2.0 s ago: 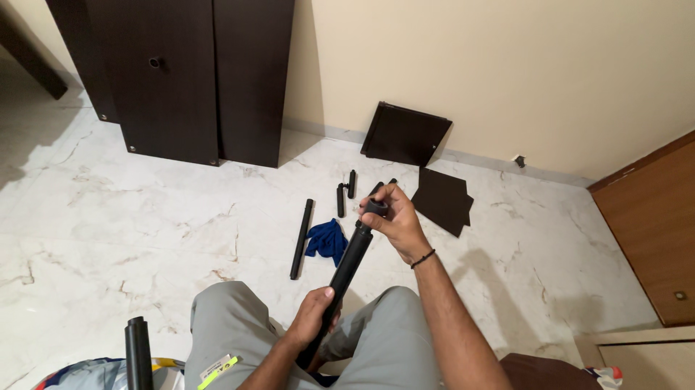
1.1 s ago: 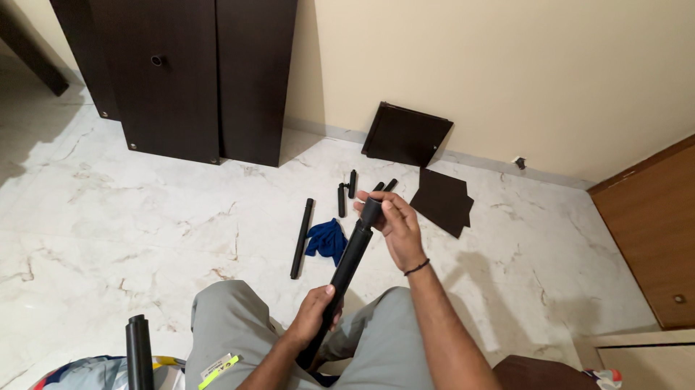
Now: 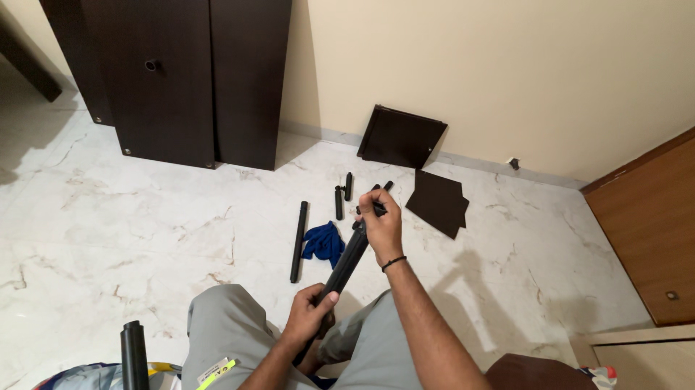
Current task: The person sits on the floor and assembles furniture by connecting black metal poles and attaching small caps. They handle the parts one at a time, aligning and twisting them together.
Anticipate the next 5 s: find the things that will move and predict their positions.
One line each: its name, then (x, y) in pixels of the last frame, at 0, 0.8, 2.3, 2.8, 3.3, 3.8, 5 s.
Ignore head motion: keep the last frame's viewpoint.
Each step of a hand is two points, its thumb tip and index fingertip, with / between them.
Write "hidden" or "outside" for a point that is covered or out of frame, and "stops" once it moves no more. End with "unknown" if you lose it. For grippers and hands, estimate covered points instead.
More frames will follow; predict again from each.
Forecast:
right hand: (360, 196)/(362, 205) (371, 205)/(361, 195) (356, 220)/(337, 215) (368, 222)/(350, 210) (347, 222)/(351, 212) (375, 215)/(344, 207) (380, 218)/(351, 207)

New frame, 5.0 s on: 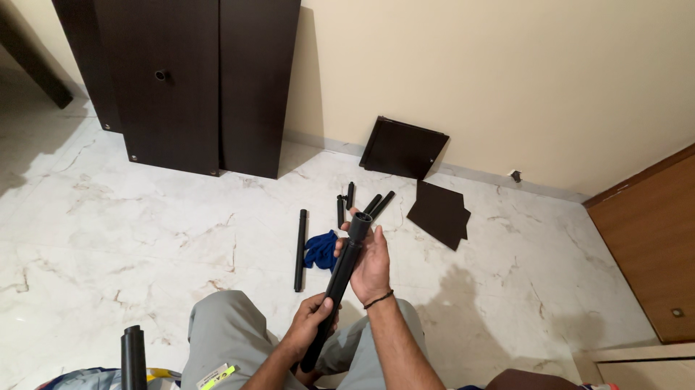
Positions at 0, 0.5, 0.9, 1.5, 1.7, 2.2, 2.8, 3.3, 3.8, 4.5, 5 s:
left hand: (330, 297)/(339, 309) (331, 298)/(339, 310) (331, 299)/(339, 310) (331, 299)/(338, 311) (331, 300)/(338, 311) (332, 300)/(339, 311) (335, 304)/(338, 310) (335, 306)/(338, 311) (336, 303)/(344, 308) (338, 309)/(341, 313) (342, 311)/(340, 304)
right hand: (380, 228)/(352, 216) (377, 234)/(352, 219) (358, 240)/(353, 226) (376, 234)/(352, 220) (372, 234)/(349, 227) (369, 239)/(351, 230) (375, 246)/(347, 239) (370, 256)/(351, 242) (371, 246)/(371, 222) (374, 256)/(379, 236) (374, 268)/(385, 248)

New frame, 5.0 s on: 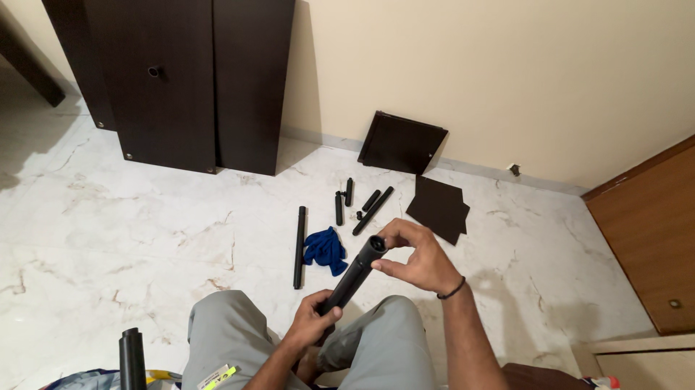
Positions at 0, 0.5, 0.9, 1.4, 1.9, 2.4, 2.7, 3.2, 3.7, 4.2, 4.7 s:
left hand: (342, 309)/(340, 302) (344, 309)/(340, 300) (344, 309)/(342, 301) (343, 307)/(342, 305) (344, 313)/(353, 315) (341, 308)/(348, 308) (341, 308)/(349, 311) (342, 307)/(349, 311) (342, 308)/(349, 311) (341, 307)/(348, 311) (344, 307)/(342, 304)
right hand: (375, 267)/(385, 247) (367, 265)/(374, 243) (366, 263)/(374, 236) (360, 252)/(372, 247) (360, 245)/(356, 217) (342, 239)/(357, 221) (373, 232)/(353, 221) (381, 231)/(351, 223) (383, 233)/(355, 220) (377, 234)/(357, 220) (390, 222)/(380, 217)

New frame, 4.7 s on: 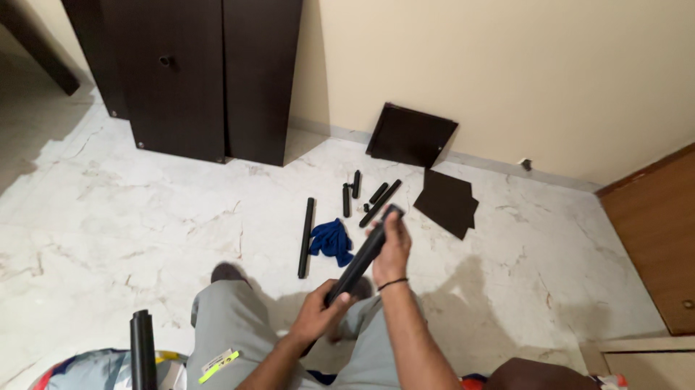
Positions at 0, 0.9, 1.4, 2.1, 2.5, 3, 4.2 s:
long black pole with end cap: (352, 273) (299, 257) (297, 240) stops
long black pole with end cap: (380, 204) (380, 204) (380, 204) (380, 204) (382, 206) (368, 215) (367, 270)
left hand: (346, 297)/(345, 294) (301, 289)/(289, 287) (300, 271)/(291, 269) (366, 240)/(365, 228) (367, 245)/(370, 244) (350, 270)/(352, 269) (356, 345)/(364, 320)
right hand: (394, 214)/(384, 208) (324, 245)/(319, 246) (325, 232)/(321, 239) (385, 222)/(374, 224) (396, 230)/(382, 233) (368, 254)/(367, 258) (415, 202)/(385, 197)

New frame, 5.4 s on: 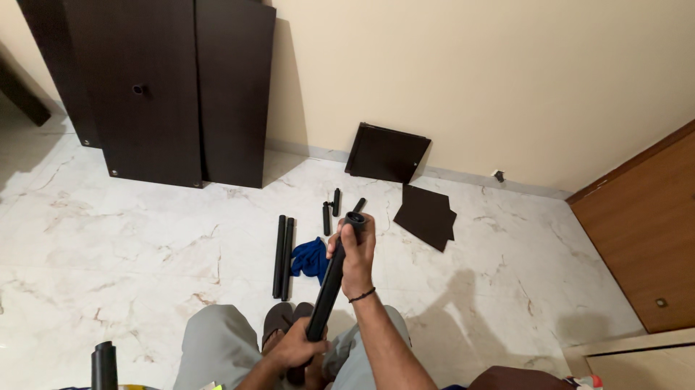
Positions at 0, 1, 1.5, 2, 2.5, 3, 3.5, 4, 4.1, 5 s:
long black pole with end cap: (328, 292) (320, 291) (319, 289) (320, 288) (320, 289) (320, 290) (320, 290) (319, 290) (318, 290) (307, 307)
left hand: (328, 347)/(323, 339) (329, 335)/(317, 332) (329, 334)/(318, 332) (331, 334)/(319, 332) (331, 334)/(319, 333) (331, 336)/(319, 335) (330, 336)/(318, 334) (329, 336)/(317, 335) (329, 336)/(317, 335) (326, 319)/(315, 320)
right hand: (355, 227)/(349, 219) (335, 228)/(340, 217) (342, 227)/(339, 214) (359, 229)/(334, 213) (360, 228)/(327, 222) (354, 227)/(329, 220) (348, 228)/(333, 224) (344, 228)/(334, 221) (355, 225)/(326, 220) (321, 252)/(318, 230)

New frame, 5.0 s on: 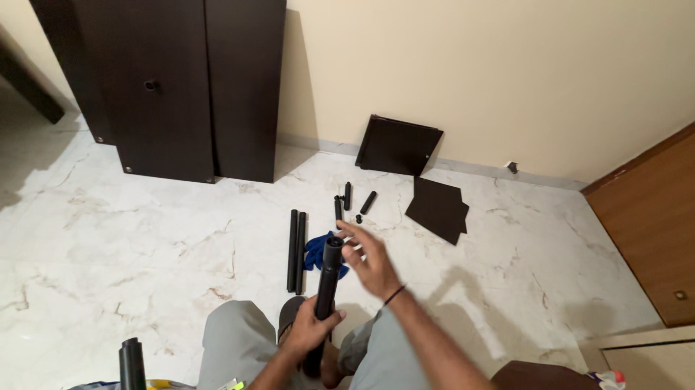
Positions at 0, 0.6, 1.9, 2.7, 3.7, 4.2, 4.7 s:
right hand: (342, 247)/(336, 225) (347, 264)/(334, 258) (334, 257)/(346, 247) (329, 248)/(351, 237) (335, 244)/(334, 238) (338, 256)/(325, 244) (339, 239)/(353, 242)

